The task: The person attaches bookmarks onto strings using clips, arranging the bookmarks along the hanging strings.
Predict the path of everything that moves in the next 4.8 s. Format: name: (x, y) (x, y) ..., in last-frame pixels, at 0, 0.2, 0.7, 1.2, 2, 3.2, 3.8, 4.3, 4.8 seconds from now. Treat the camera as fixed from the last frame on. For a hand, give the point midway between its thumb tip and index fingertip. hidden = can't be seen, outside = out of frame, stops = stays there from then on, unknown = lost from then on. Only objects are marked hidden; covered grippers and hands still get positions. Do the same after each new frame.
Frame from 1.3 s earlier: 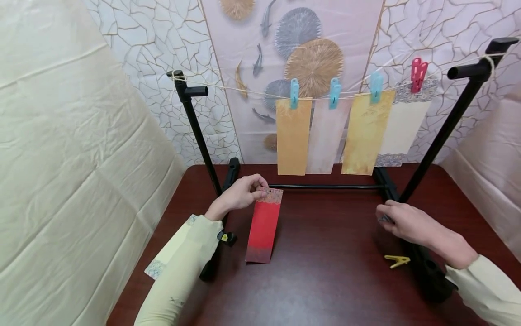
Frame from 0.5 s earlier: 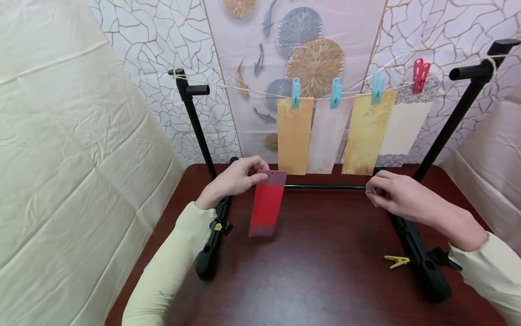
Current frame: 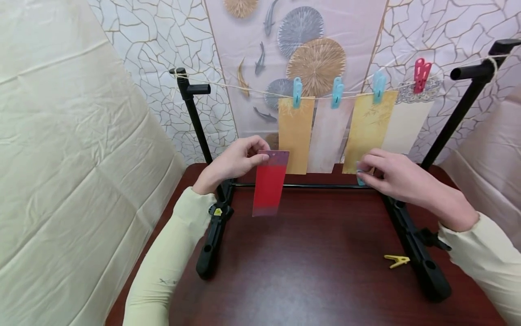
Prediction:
red bookmark: (269, 185) (271, 183) (265, 174) (265, 162) (261, 140) stops
light blue clothespin: (361, 177) (355, 170) (339, 150) (325, 129) (289, 88) (265, 88) (262, 93) stops
left hand: (274, 157) (275, 155) (275, 143) (269, 124) (261, 103) (263, 99) (261, 99) (261, 105) (244, 115)
right hand: (363, 177) (358, 171) (344, 153) (331, 130) (300, 92) (273, 79) (270, 86) (275, 85) (307, 103)

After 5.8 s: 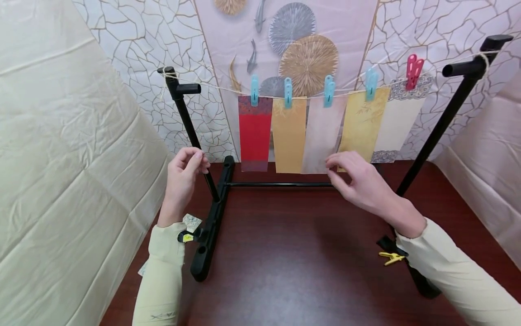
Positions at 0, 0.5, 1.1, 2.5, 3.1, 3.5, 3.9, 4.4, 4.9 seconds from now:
cream bookmark with patterned ends: (181, 234) (181, 234) (181, 234) (174, 243) (176, 243) (175, 243) (175, 243) (176, 240) (173, 233)
yellow clothespin: (392, 257) (392, 257) (392, 257) (392, 257) (388, 255) (387, 255) (387, 252) (386, 249) (387, 239)
left hand: (209, 154) (199, 171) (186, 186) (191, 220) (192, 225) (190, 224) (189, 226) (188, 223) (184, 210)
right hand: (331, 171) (347, 198) (362, 218) (381, 255) (382, 258) (380, 258) (381, 254) (380, 250) (381, 237)

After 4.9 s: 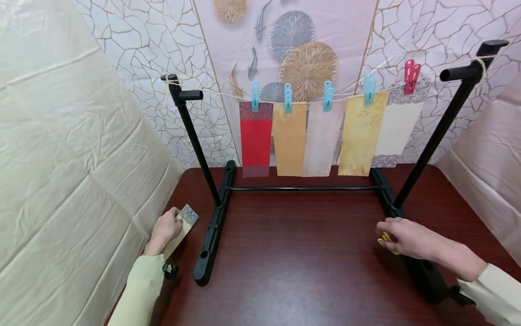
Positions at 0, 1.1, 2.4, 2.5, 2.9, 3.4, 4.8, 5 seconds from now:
cream bookmark with patterned ends: (175, 236) (174, 217) (196, 190) (200, 187) (209, 176) (214, 163) (221, 133) (222, 131)
yellow clothespin: (387, 241) (386, 221) (357, 173) (355, 171) (341, 157) (317, 135) (243, 73) (240, 74)
left hand: (187, 214) (181, 193) (200, 168) (203, 164) (212, 154) (215, 142) (218, 112) (219, 110)
right hand: (383, 241) (381, 221) (360, 178) (357, 176) (344, 163) (321, 139) (246, 73) (243, 74)

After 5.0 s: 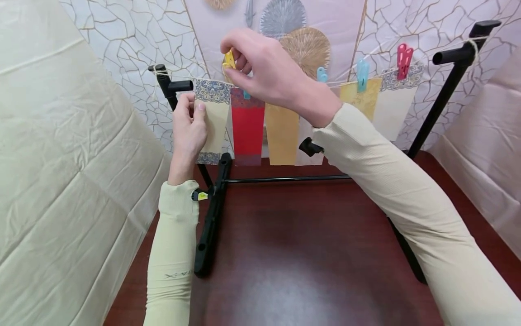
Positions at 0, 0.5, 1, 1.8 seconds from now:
yellow clothespin: (229, 62) (223, 68) (211, 74) (209, 82)
right hand: (233, 63) (227, 63) (218, 67) (216, 76)

